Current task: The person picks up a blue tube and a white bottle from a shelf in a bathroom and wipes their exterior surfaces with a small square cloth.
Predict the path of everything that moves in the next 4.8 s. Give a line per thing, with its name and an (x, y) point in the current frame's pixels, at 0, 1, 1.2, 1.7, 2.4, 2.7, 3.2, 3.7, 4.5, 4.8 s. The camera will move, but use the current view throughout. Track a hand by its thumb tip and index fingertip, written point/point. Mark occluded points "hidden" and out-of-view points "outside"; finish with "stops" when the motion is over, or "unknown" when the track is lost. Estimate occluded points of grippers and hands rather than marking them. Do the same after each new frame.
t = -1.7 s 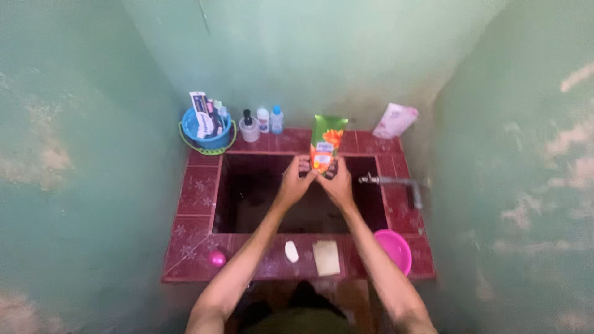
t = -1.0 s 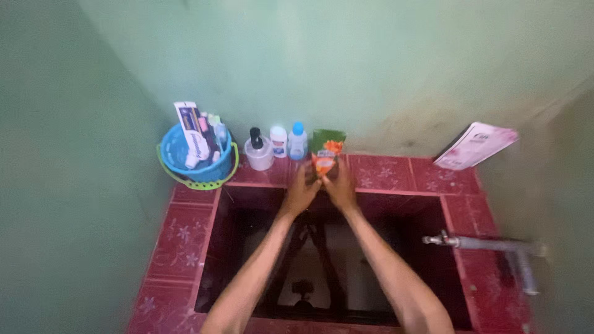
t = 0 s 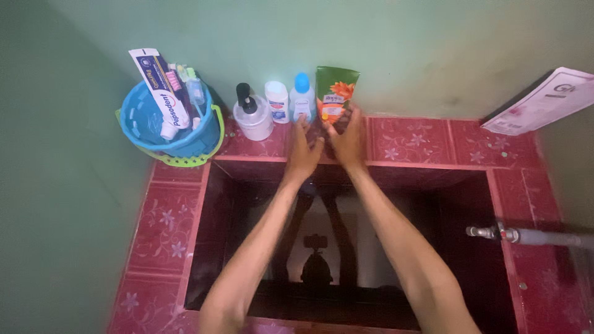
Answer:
green and orange tube: (335, 95) (333, 147) stops
left hand: (321, 139)/(304, 115) (309, 258)/(304, 239) (297, 312)/(293, 290) outside outside outside outside outside outside outside
right hand: (325, 123)/(343, 103) (340, 250)/(350, 231) (340, 305)/(347, 285) outside outside outside outside outside outside outside

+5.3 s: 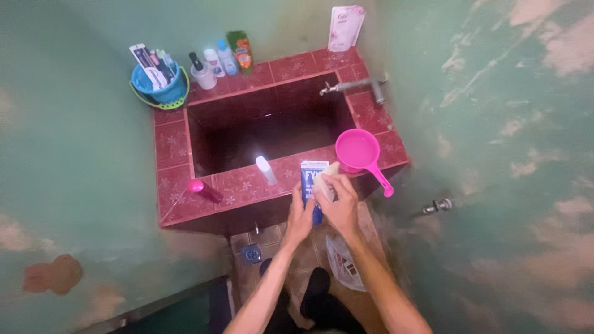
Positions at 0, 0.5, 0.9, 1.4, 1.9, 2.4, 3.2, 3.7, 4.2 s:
blue FYNE face wash tube: (313, 188) (337, 192) (338, 178) (328, 169) (309, 158) (323, 176) (332, 177) (327, 178) (331, 184)
small pale yellow square cloth: (326, 181) (357, 194) (356, 193) (360, 158) (311, 176) (355, 160) (349, 168) (347, 167) (364, 177)
left hand: (313, 195)/(306, 180) (334, 198)/(331, 178) (333, 183)/(333, 165) (325, 172)/(326, 158) (304, 159)/(307, 147) (317, 177)/(318, 152) (328, 180)/(327, 155) (329, 186)/(331, 161) (325, 186)/(324, 161)
right hand: (319, 190)/(323, 178) (351, 191)/(363, 169) (356, 192)/(364, 185) (359, 168)/(366, 157) (308, 204)/(308, 169) (340, 171)/(363, 148) (346, 177)/(358, 155) (336, 188)/(338, 157) (365, 187)/(374, 162)

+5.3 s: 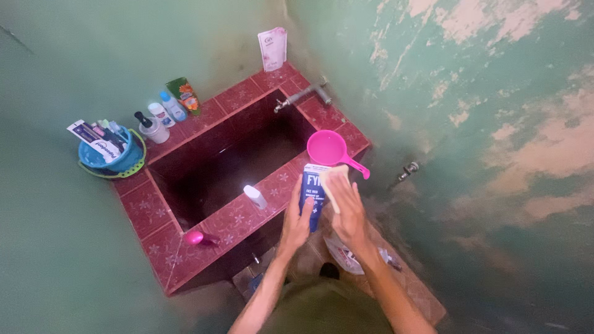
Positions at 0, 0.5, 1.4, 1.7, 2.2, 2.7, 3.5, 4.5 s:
blue FYNE face wash tube: (314, 195) (306, 187) (304, 186) (297, 174) (303, 180) (293, 171) (300, 180) (307, 185)
small pale yellow square cloth: (333, 186) (319, 199) (317, 183) (310, 206) (322, 182) (316, 203) (325, 195) (342, 172)
left hand: (310, 198)/(300, 176) (301, 192)/(292, 171) (303, 192)/(293, 171) (291, 180)/(279, 162) (294, 184)/(281, 165) (291, 177)/(271, 161) (294, 183)/(281, 163) (300, 186)/(289, 165)
right hand: (339, 197)/(326, 175) (319, 216)/(311, 191) (316, 196)/(315, 169) (309, 223)/(306, 198) (321, 191)/(326, 165) (317, 217)/(315, 192) (324, 199)/(324, 178) (341, 182)/(346, 156)

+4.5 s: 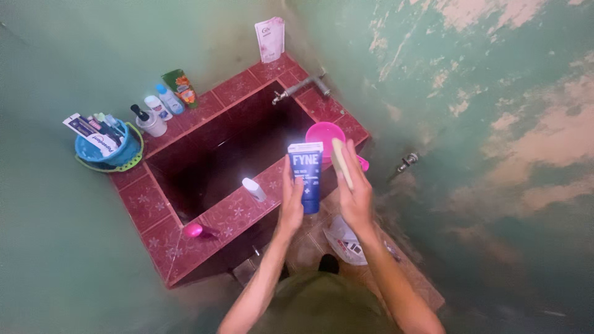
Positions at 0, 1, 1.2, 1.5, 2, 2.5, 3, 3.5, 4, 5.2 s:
blue FYNE face wash tube: (306, 176) (303, 171) (303, 173) (300, 168) (297, 165) (292, 163) (293, 166) (306, 179) (305, 184) (306, 194)
small pale yellow square cloth: (342, 162) (316, 170) (316, 166) (312, 193) (316, 182) (317, 199) (315, 201) (338, 155) (318, 182) (314, 165)
left hand: (299, 176)/(288, 156) (300, 175)/(290, 155) (300, 177)/(290, 157) (295, 173)/(281, 154) (294, 170)/(277, 152) (287, 169)/(268, 150) (288, 172)/(271, 155) (299, 180)/(287, 159) (301, 186)/(289, 163) (307, 192)/(299, 168)
right hand: (341, 173)/(346, 147) (315, 183)/(316, 155) (313, 178)/(315, 150) (309, 209)/(305, 183) (315, 195)/(313, 169) (315, 210)/(317, 183) (314, 213)/(317, 187) (337, 165)/(341, 141) (314, 200)/(310, 177) (317, 187)/(306, 160)

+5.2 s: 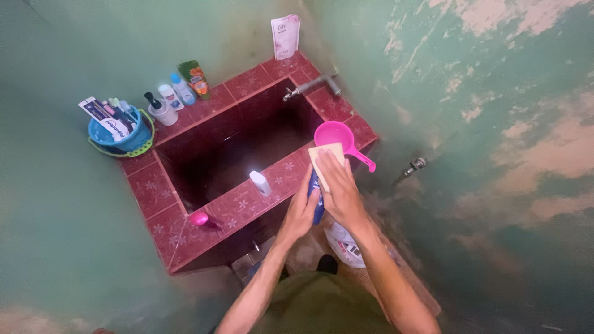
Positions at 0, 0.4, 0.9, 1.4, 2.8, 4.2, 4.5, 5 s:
blue FYNE face wash tube: (316, 191) (318, 190) (316, 191) (316, 185) (308, 157) (306, 167) (320, 175) (305, 168)
small pale yellow square cloth: (326, 162) (342, 177) (328, 169) (355, 169) (321, 202) (342, 173) (341, 160) (328, 202)
left hand: (316, 189)/(309, 165) (312, 189)/(303, 166) (317, 189)/(311, 166) (309, 186)/(299, 164) (302, 163)/(290, 144) (299, 169)/(288, 150) (312, 176)/(301, 156) (298, 169)/(286, 150)
right hand: (327, 185)/(318, 157) (348, 189)/(340, 166) (327, 190)/(319, 163) (359, 177)/(361, 157) (317, 221)/(317, 196) (352, 174)/(353, 157) (337, 166)/(345, 142) (331, 206)/(331, 186)

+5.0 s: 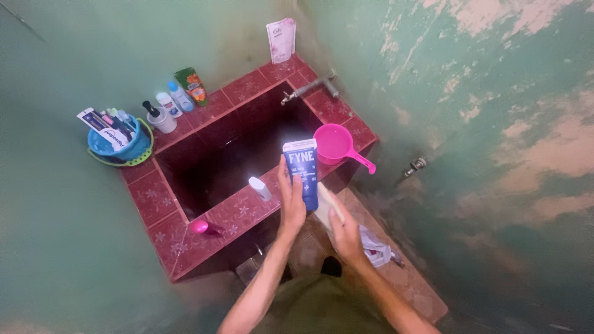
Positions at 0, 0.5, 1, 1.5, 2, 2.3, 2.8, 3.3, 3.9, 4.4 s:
blue FYNE face wash tube: (303, 173) (312, 177) (311, 170) (311, 181) (311, 187) (313, 188) (321, 190) (318, 196) (318, 195) (317, 189)
small pale yellow square cloth: (328, 206) (330, 162) (321, 205) (323, 171) (358, 156) (328, 172) (346, 162) (328, 179) (328, 171) (351, 172)
left hand: (296, 174)/(284, 155) (309, 179)/(300, 158) (302, 175)/(292, 155) (309, 183)/(298, 163) (305, 188)/(294, 168) (313, 189)/(304, 168) (316, 191)/(307, 169) (315, 192)/(308, 169) (315, 192)/(310, 170) (310, 189)/(302, 168)
right hand: (330, 210)/(330, 190) (325, 179)/(325, 153) (318, 224)/(315, 199) (326, 187)/(319, 162) (362, 163)/(366, 144) (323, 187)/(323, 165) (346, 170)/(347, 150) (331, 193)/(325, 173) (333, 196)/(321, 169) (353, 181)/(358, 158)

